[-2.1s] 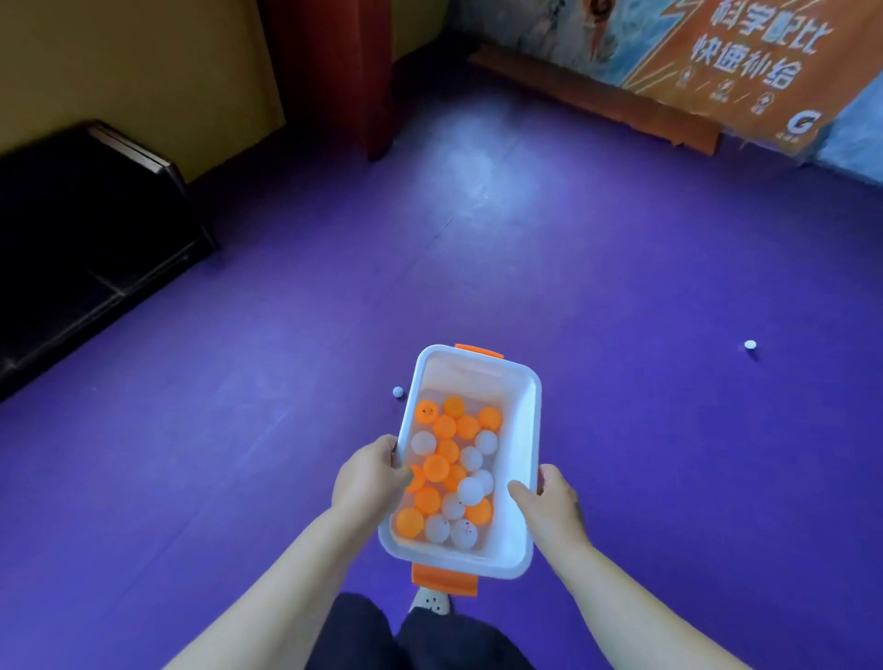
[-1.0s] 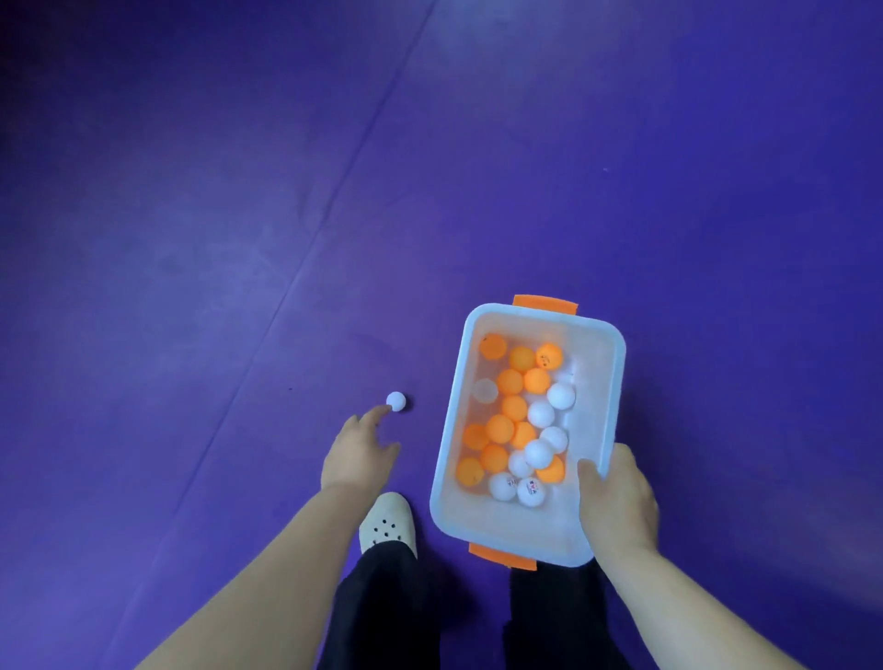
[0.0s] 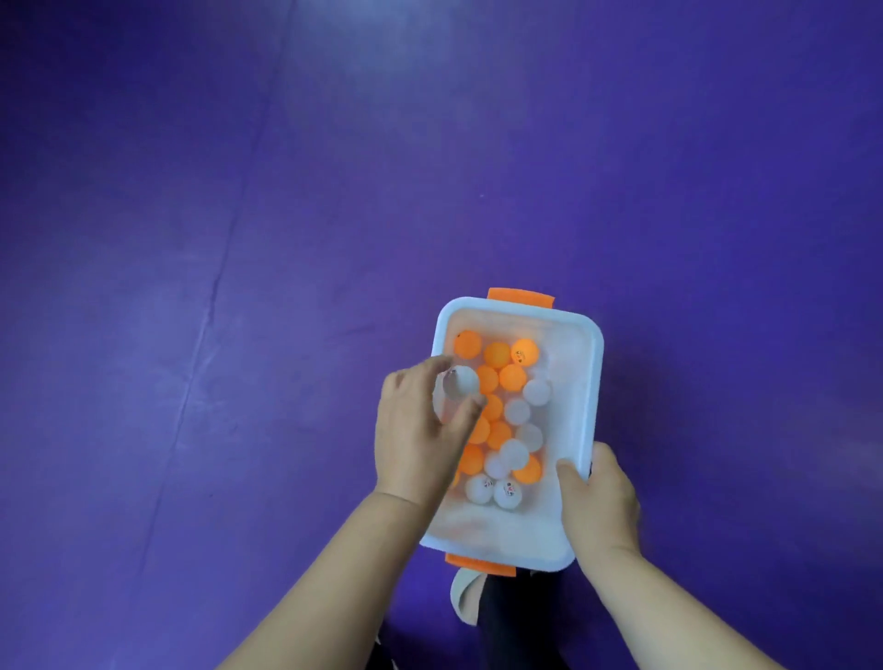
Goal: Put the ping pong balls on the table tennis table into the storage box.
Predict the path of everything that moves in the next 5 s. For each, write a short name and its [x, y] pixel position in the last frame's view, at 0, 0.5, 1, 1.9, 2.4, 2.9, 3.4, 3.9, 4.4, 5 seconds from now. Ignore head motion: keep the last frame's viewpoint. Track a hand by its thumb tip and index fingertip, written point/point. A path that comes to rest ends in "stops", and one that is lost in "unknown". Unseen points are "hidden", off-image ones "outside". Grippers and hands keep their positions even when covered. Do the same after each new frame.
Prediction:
translucent storage box with orange latches: [510, 432] outside hidden outside outside outside outside outside hidden hidden
left hand: [476, 388]/[460, 358] outside unknown
right hand: [568, 456]/[572, 467] outside unknown

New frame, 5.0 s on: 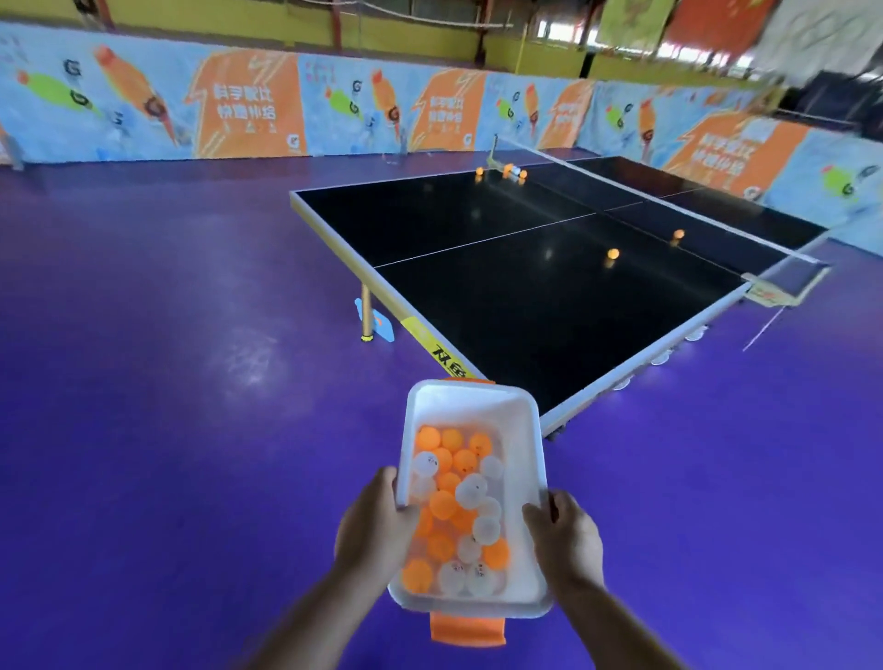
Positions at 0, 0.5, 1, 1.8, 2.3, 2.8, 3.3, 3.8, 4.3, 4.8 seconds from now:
translucent storage box with orange latches: [470, 500] [621, 387] [689, 338] [749, 286] [721, 257] [703, 251] [681, 235] [677, 215] stops
orange ping pong ball: [613, 254] [613, 254] [613, 254] [613, 254] [612, 249] [643, 241] hidden hidden hidden hidden
orange ping pong ball: [679, 235] [679, 235] [679, 235] [679, 235] [679, 235] [679, 235] [679, 235] [679, 235] [670, 230] [684, 200]
left hand: [410, 498]/[403, 487] [573, 371]/[572, 362] [654, 325]/[651, 316] [722, 272]/[714, 274] [643, 244]/[631, 239] [662, 227]/[652, 224] [670, 225]/[650, 213] [667, 213]/[664, 212] stops
right hand: [531, 505]/[541, 521] [668, 409]/[679, 421] [727, 359]/[741, 363] [776, 295]/[779, 299] [744, 256]/[747, 257] [725, 248]/[728, 250] [696, 233]/[700, 234] [692, 203]/[688, 204] [675, 227]/[666, 226] [684, 193]/[681, 194]

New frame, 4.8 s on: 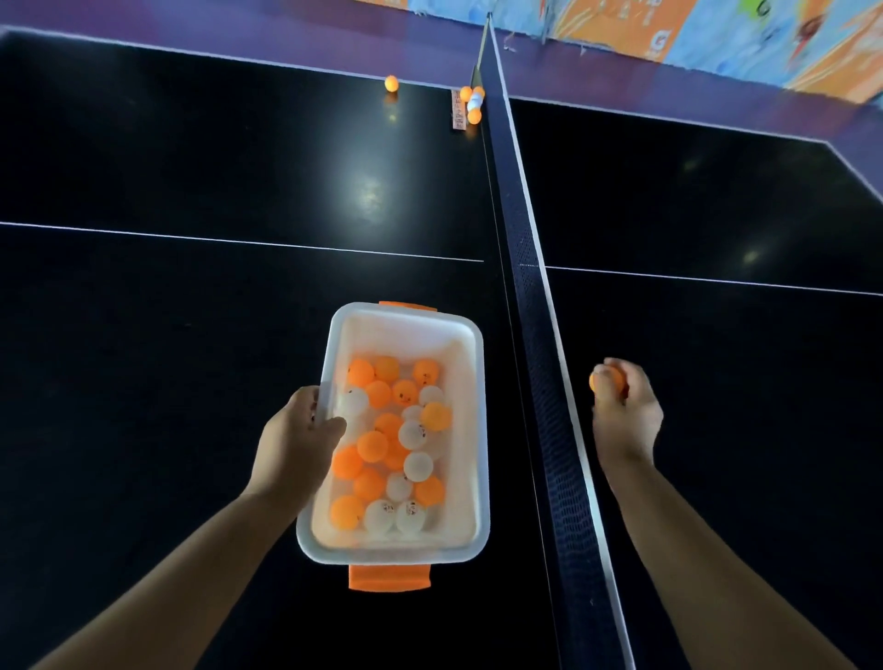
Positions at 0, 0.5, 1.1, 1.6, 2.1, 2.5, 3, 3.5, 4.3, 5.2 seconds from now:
translucent storage box with orange latches: [397, 435] [83, 603] hidden hidden hidden hidden outside outside outside outside
orange ping pong ball: [607, 381] [153, 515] hidden hidden hidden hidden hidden hidden hidden hidden
left hand: [339, 417]/[340, 404] outside unknown
right hand: [600, 367]/[599, 361] [104, 509]/[140, 467] outside unknown

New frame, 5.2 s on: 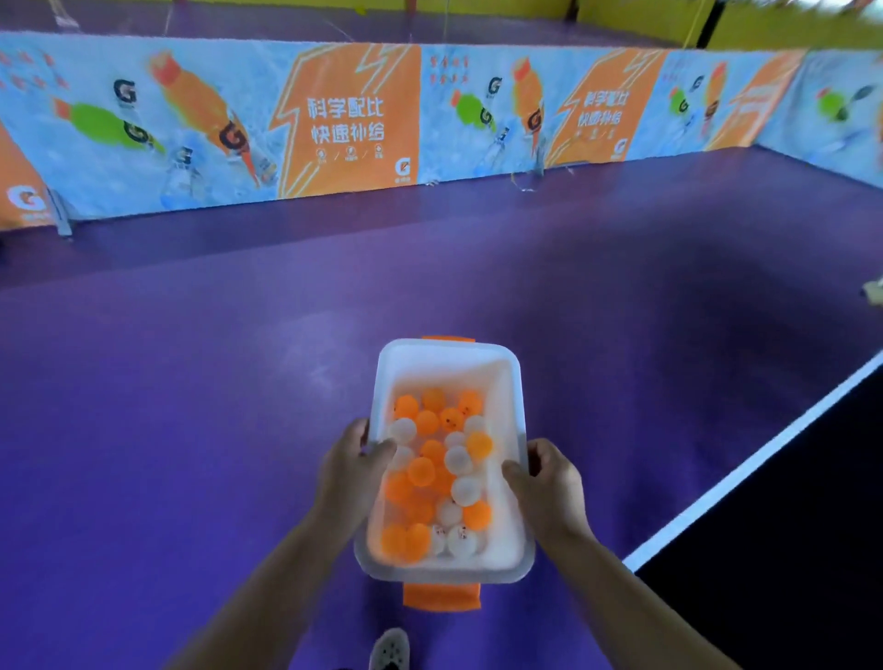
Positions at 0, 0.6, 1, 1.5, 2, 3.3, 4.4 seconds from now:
translucent storage box with orange latches: [446, 461] [512, 313] [568, 252] [664, 235] [772, 259] outside outside
left hand: [394, 443]/[386, 437] [482, 280]/[485, 272] [554, 214]/[555, 209] [654, 199]/[651, 201] [773, 222]/[774, 224] outside outside
right hand: [509, 464]/[516, 470] [553, 311]/[558, 316] [605, 254]/[608, 256] [692, 238]/[697, 239] [797, 265]/[800, 265] outside outside

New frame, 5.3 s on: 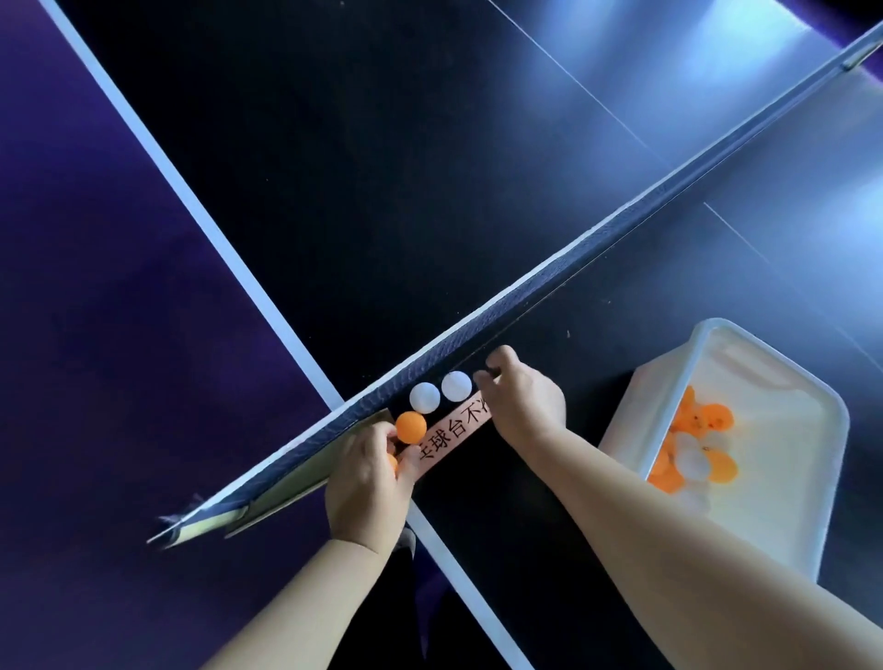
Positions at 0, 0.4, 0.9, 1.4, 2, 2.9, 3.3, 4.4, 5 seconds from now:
translucent storage box with orange latches: [731, 449] [731, 449] [731, 449] [731, 449] [731, 449] [738, 484] [823, 607] outside outside
orange ping pong ball: [410, 427] [418, 433] [723, 480] hidden hidden hidden hidden hidden hidden
white ping pong ball: [457, 385] [487, 390] [737, 487] hidden hidden hidden hidden hidden hidden
white ping pong ball: [425, 398] [425, 398] [425, 398] [425, 398] [461, 426] hidden hidden hidden hidden
left hand: [417, 455]/[394, 439] [432, 456]/[405, 429] [755, 512]/[691, 439] [657, 508]/[669, 442] [466, 438]/[464, 396] [676, 475]/[673, 448] [751, 595]/[750, 563] outside unknown
right hand: [484, 367]/[492, 360] [475, 389]/[495, 377] [836, 508]/[832, 457] [831, 496]/[835, 476] [796, 493]/[766, 473] [842, 618]/[844, 592] outside outside unknown

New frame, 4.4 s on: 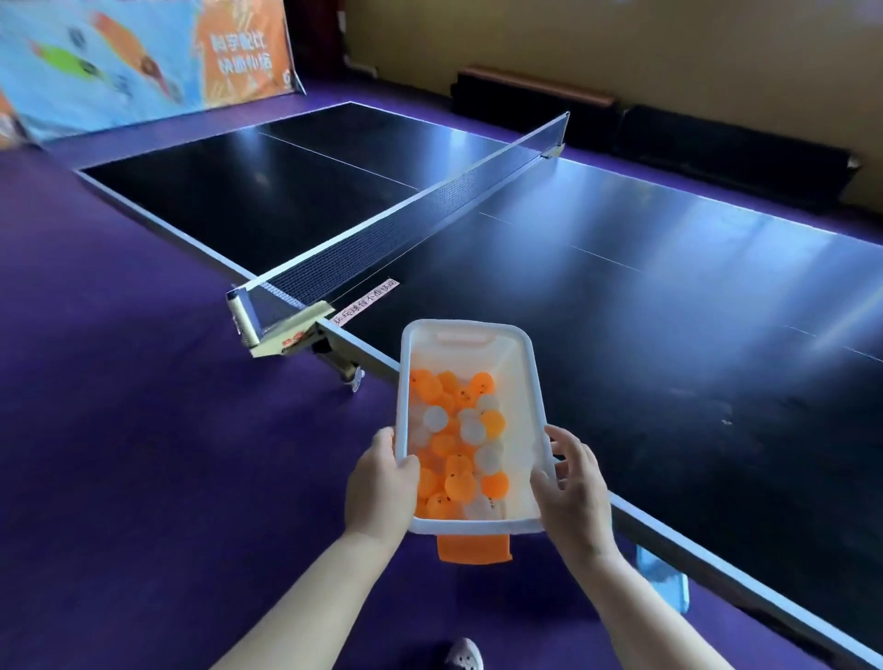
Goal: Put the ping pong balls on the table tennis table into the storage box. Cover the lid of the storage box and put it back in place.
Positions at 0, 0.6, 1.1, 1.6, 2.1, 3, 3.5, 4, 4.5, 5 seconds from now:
translucent storage box with orange latches: [472, 428] [458, 668] outside [561, 662] [546, 654] [559, 663] [559, 663] [559, 663] outside outside
blue box lid with orange handle: [664, 580] [664, 580] [664, 580] [664, 580] [664, 580] [658, 579] [629, 577] [551, 625] [542, 637] [538, 632]
left hand: [405, 452]/[406, 439] outside outside outside [499, 650]/[491, 637] [549, 662]/[555, 637] [560, 663]/[561, 644] [515, 647]/[499, 635] outside outside/[495, 659]
right hand: [536, 466]/[541, 424] outside/[543, 629] outside outside outside [668, 608]/[676, 614] [648, 634]/[654, 646] [619, 658]/[606, 644] [599, 657]/[584, 628] [583, 668]/[582, 639]

